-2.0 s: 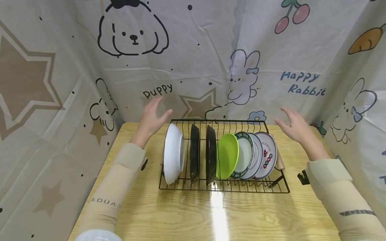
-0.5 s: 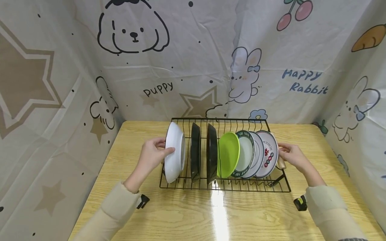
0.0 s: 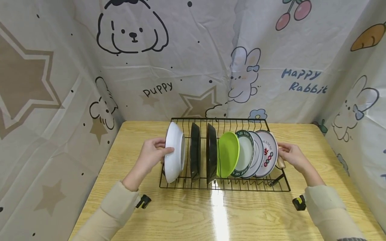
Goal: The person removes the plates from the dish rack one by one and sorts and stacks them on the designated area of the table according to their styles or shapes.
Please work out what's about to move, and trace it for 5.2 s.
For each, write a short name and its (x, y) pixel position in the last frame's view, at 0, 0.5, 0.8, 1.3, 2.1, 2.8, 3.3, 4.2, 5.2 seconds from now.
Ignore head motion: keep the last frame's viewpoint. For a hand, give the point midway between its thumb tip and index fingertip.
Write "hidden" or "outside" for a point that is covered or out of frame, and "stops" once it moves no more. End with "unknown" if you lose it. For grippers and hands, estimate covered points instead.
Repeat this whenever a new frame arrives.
white plate with black striped rim: (174, 151) (174, 151) (173, 150) (171, 142) (157, 116) (150, 110) (141, 120) (141, 129) (143, 132)
left hand: (169, 145) (168, 143) (166, 140) (162, 131) (147, 112) (142, 118) (141, 132) (143, 138) (147, 147)

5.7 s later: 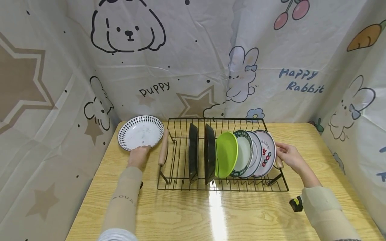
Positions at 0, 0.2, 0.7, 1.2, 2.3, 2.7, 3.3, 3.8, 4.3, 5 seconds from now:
dark red-rimmed plate with black underside: (193, 151) (193, 151) (193, 151) (193, 151) (193, 151) (193, 151) (193, 151) (192, 151) (188, 152) (184, 149)
left hand: (146, 149) (146, 148) (146, 148) (146, 132) (188, 138) (191, 146) (193, 153) (193, 153) (183, 150) (180, 143)

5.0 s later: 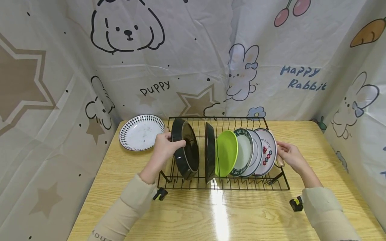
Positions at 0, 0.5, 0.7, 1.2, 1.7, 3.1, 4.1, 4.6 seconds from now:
dark red-rimmed plate with black underside: (185, 148) (177, 138) (172, 133) (153, 126) (139, 127) (117, 170) (117, 177) (120, 179)
left hand: (180, 142) (170, 135) (164, 133) (149, 136) (139, 149) (123, 180) (124, 187) (127, 192)

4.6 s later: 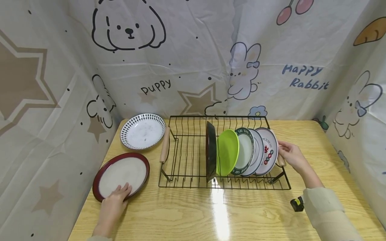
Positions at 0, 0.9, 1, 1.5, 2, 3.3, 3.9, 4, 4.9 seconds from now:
left hand: (128, 191) (129, 194) (129, 194) (130, 193) (136, 157) (208, 147) (213, 152) (213, 152) (212, 159)

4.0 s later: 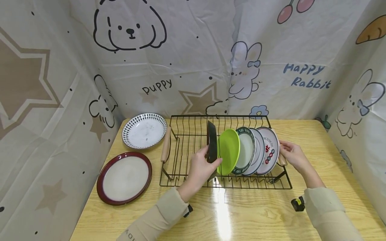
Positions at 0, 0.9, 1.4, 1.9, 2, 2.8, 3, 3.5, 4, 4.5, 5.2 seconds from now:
dark red-rimmed plate with black underside: (212, 150) (212, 150) (211, 150) (208, 149) (207, 148) (178, 131) (165, 128) (142, 130) (133, 142) (124, 159) (119, 172)
left hand: (214, 152) (213, 159) (211, 158) (209, 154) (207, 153) (176, 140) (165, 139) (147, 146) (137, 155) (130, 163) (130, 179)

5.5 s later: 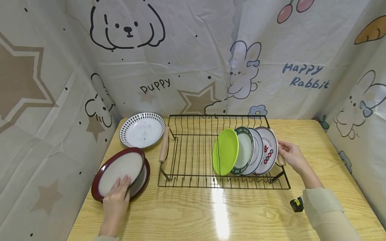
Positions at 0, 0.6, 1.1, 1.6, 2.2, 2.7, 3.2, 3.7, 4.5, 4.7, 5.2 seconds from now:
left hand: (128, 181) (128, 184) (130, 183) (131, 187) (130, 189) (128, 191) (128, 192) (130, 157) (157, 137) (160, 139) (161, 142)

